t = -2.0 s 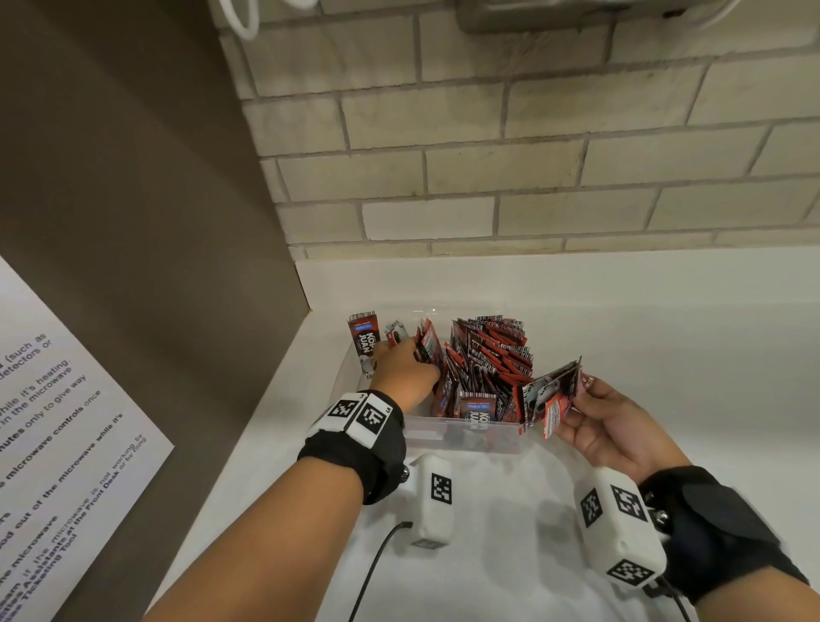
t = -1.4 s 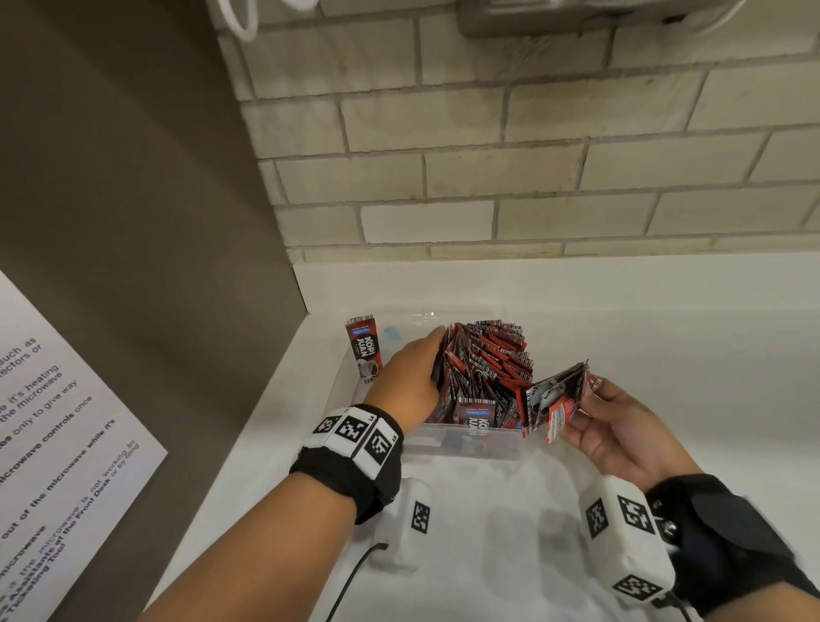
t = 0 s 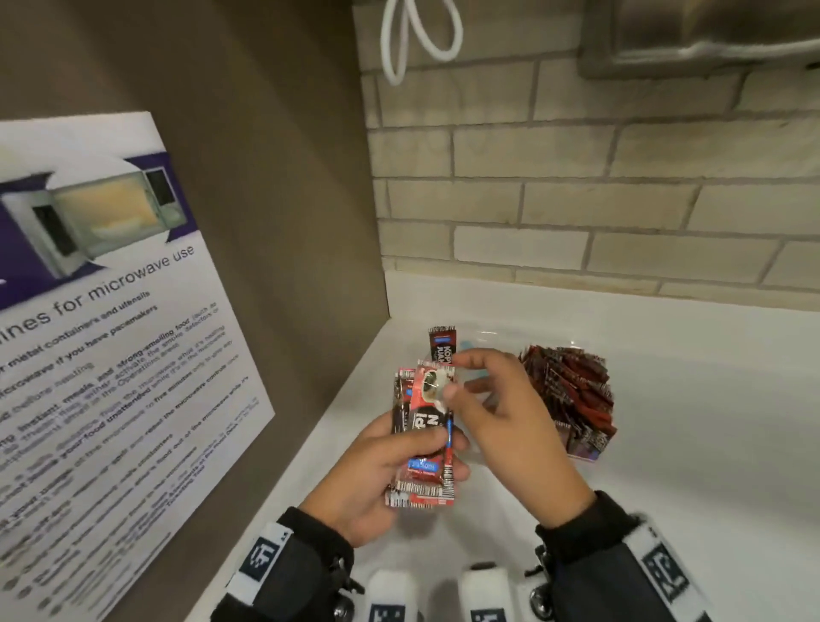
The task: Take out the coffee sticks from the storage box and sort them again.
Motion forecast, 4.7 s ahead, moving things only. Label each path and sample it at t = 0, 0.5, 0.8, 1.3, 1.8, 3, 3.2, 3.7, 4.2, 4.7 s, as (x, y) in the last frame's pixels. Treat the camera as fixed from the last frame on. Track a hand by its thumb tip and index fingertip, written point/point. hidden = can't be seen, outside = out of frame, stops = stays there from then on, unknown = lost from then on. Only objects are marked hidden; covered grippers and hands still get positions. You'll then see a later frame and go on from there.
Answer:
bunch of red and black coffee sticks: (423, 436) (407, 368) (400, 358) (387, 359) (407, 363) (410, 382) (381, 374) (410, 390) (391, 386) (379, 382)
left hand: (449, 441)/(456, 421) (427, 359)/(444, 355) (424, 342)/(432, 343) (387, 328)/(416, 340) (419, 348)/(427, 337) (427, 380)/(421, 358) (408, 360)/(406, 354) (431, 401)/(420, 381) (404, 397)/(401, 383) (399, 388)/(389, 374)
right hand: (443, 386)/(448, 363) (402, 370)/(428, 360) (417, 351)/(426, 355) (450, 352)/(451, 350) (432, 372)/(430, 369) (420, 382)/(407, 358) (421, 389)/(412, 368) (447, 356)/(425, 348) (448, 362)/(451, 365) (460, 358)/(463, 337)

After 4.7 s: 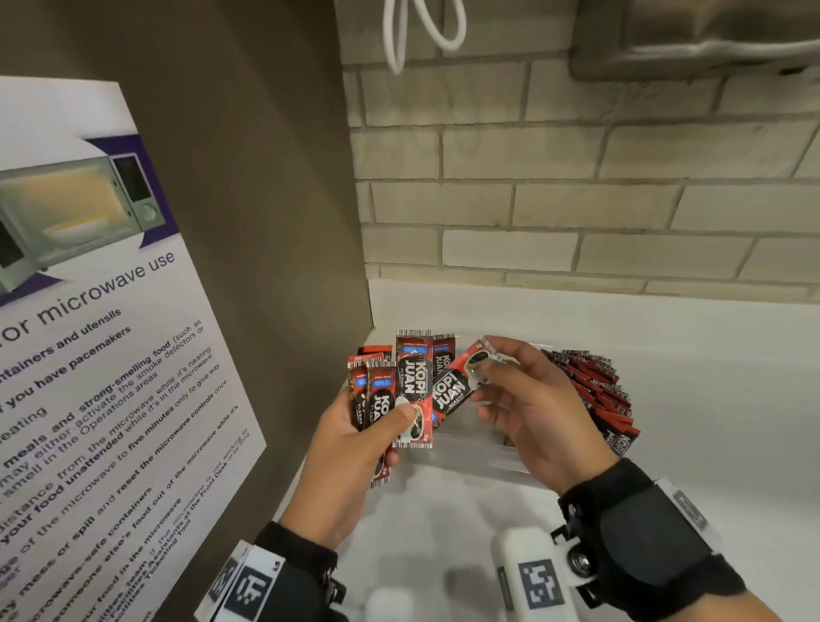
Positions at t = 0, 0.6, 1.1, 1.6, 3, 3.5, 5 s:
bunch of red and black coffee sticks: (391, 400) (371, 387) (404, 414) (409, 408) (402, 392) (441, 388) (497, 400)
left hand: (413, 405)/(401, 390) (399, 389)/(392, 373) (439, 409)/(434, 403) (420, 390)/(430, 382) (409, 386)/(407, 362) (420, 377)/(433, 376) (382, 378)/(371, 364)
right hand: (478, 368)/(479, 345) (454, 449)/(444, 411) (437, 391)/(426, 381) (393, 433)/(393, 397) (455, 389)/(456, 383) (422, 397)/(414, 386) (462, 408)/(460, 395)

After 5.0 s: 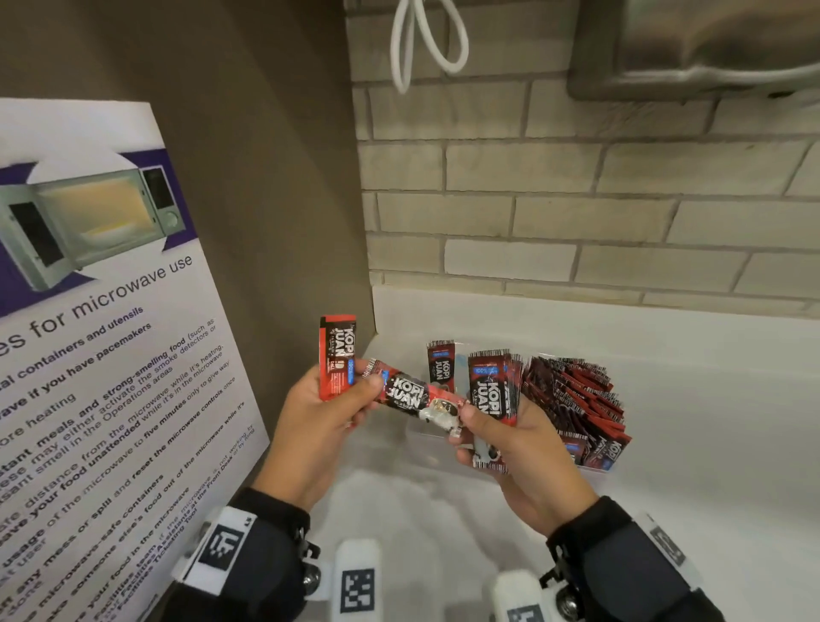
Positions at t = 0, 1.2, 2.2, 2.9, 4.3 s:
bunch of red and black coffee sticks: (492, 404) (454, 408) (405, 412) (376, 382) (365, 388)
red and black coffee stick: hidden hidden hidden (420, 348) (441, 375)
left hand: (382, 380)/(372, 366) (437, 426)/(425, 362) (393, 385)/(430, 372) (380, 353)/(405, 352) (369, 363)/(382, 366)
right hand: (459, 411)/(456, 398) (445, 405)/(422, 388) (390, 419)/(411, 349) (435, 327)/(431, 307) (443, 360)/(440, 343)

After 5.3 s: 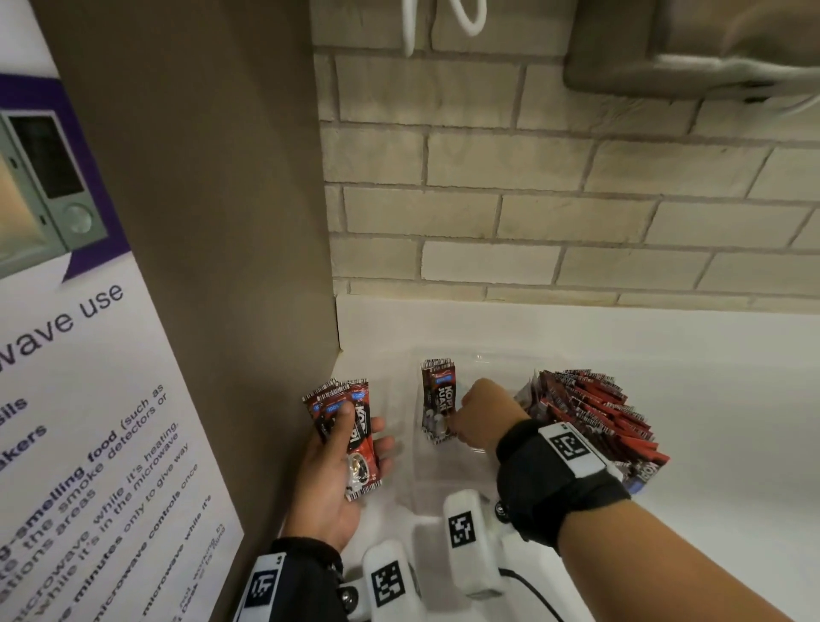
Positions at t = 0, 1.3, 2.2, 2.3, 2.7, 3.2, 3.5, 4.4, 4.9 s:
bunch of red and black coffee sticks: (348, 433) (359, 436) (396, 442) (401, 449) (404, 477) (344, 451) (345, 451) (346, 454) (406, 447)
red and black coffee stick: (439, 401) (439, 401) (466, 400) (466, 400) (466, 400) (466, 400) hidden hidden hidden
red and black coffee stick: hidden hidden (414, 433) (418, 441) (430, 469) (456, 391) (439, 427) (434, 424) (433, 425)
red and black coffee stick: hidden hidden hidden hidden hidden (347, 457) (347, 457) (349, 460) (407, 452)
left hand: (352, 404)/(372, 415) (373, 404)/(381, 403) (417, 422)/(420, 412) (425, 426)/(427, 421) (430, 446)/(434, 442) (363, 420)/(368, 424) (363, 422)/(368, 421) (366, 426)/(370, 424) (436, 425)/(433, 406)
right hand: (450, 417)/(459, 416) (448, 392)/(449, 394) (425, 416)/(423, 419) (428, 417)/(425, 425) (441, 443)/(447, 449) (475, 371)/(480, 373) (452, 417)/(453, 414) (437, 435)/(448, 433) (410, 415)/(419, 413)

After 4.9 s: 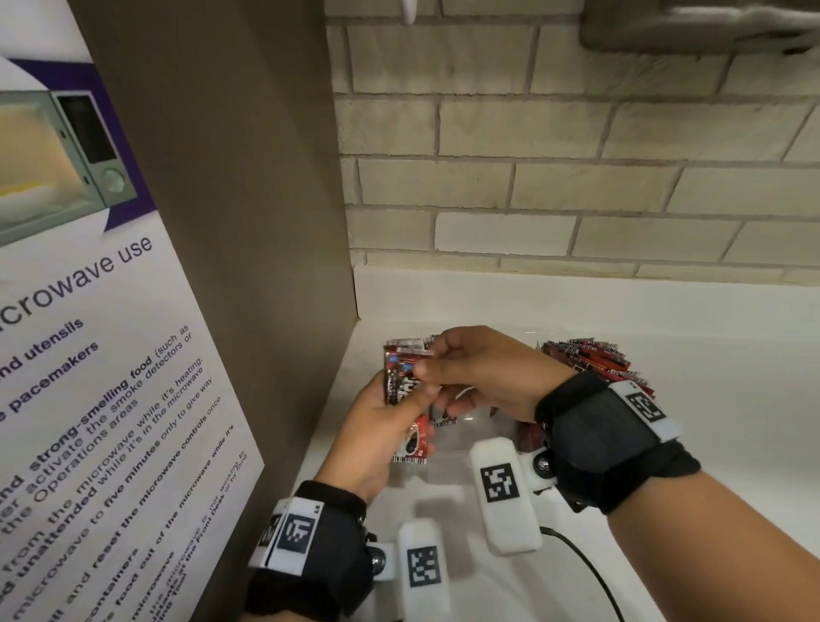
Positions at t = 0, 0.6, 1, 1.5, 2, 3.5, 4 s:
bunch of red and black coffee sticks: (407, 400) (362, 378) (357, 379) (373, 380) (391, 378) (376, 375) (384, 373)
red and black coffee stick: (409, 404) (454, 373) (440, 393) (442, 388) (442, 385) hidden hidden
red and black coffee stick: hidden (363, 381) (358, 382) (374, 382) (405, 375) (439, 394) (439, 392)
left hand: (436, 380)/(436, 365) (362, 343)/(380, 353) (362, 357)/(373, 362) (379, 373)/(388, 363) (410, 374)/(407, 355) (380, 366)/(390, 357) (393, 369)/(398, 354)
right hand: (412, 371)/(421, 370) (470, 344)/(469, 340) (445, 383)/(458, 362) (438, 394)/(450, 379) (444, 352)/(473, 353) (442, 416)/(460, 411) (442, 416)/(452, 406)

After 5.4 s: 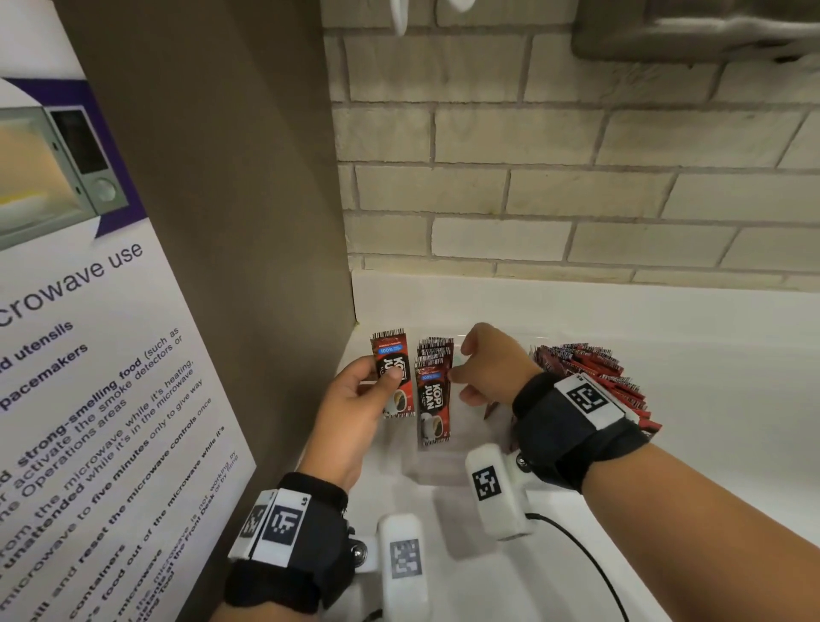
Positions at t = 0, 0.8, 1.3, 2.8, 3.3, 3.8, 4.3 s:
clear plastic storage box: (516, 414) (516, 414) (516, 414) (552, 620) (527, 614) stops
red and black coffee stick: (393, 373) (433, 402) (433, 411) (415, 616) stops
left hand: (396, 368)/(408, 357) (394, 377)/(401, 366) (391, 387)/(402, 374) outside outside outside outside
right hand: (456, 375)/(464, 357) (443, 375)/(448, 367) (438, 368)/(460, 351) outside outside unknown

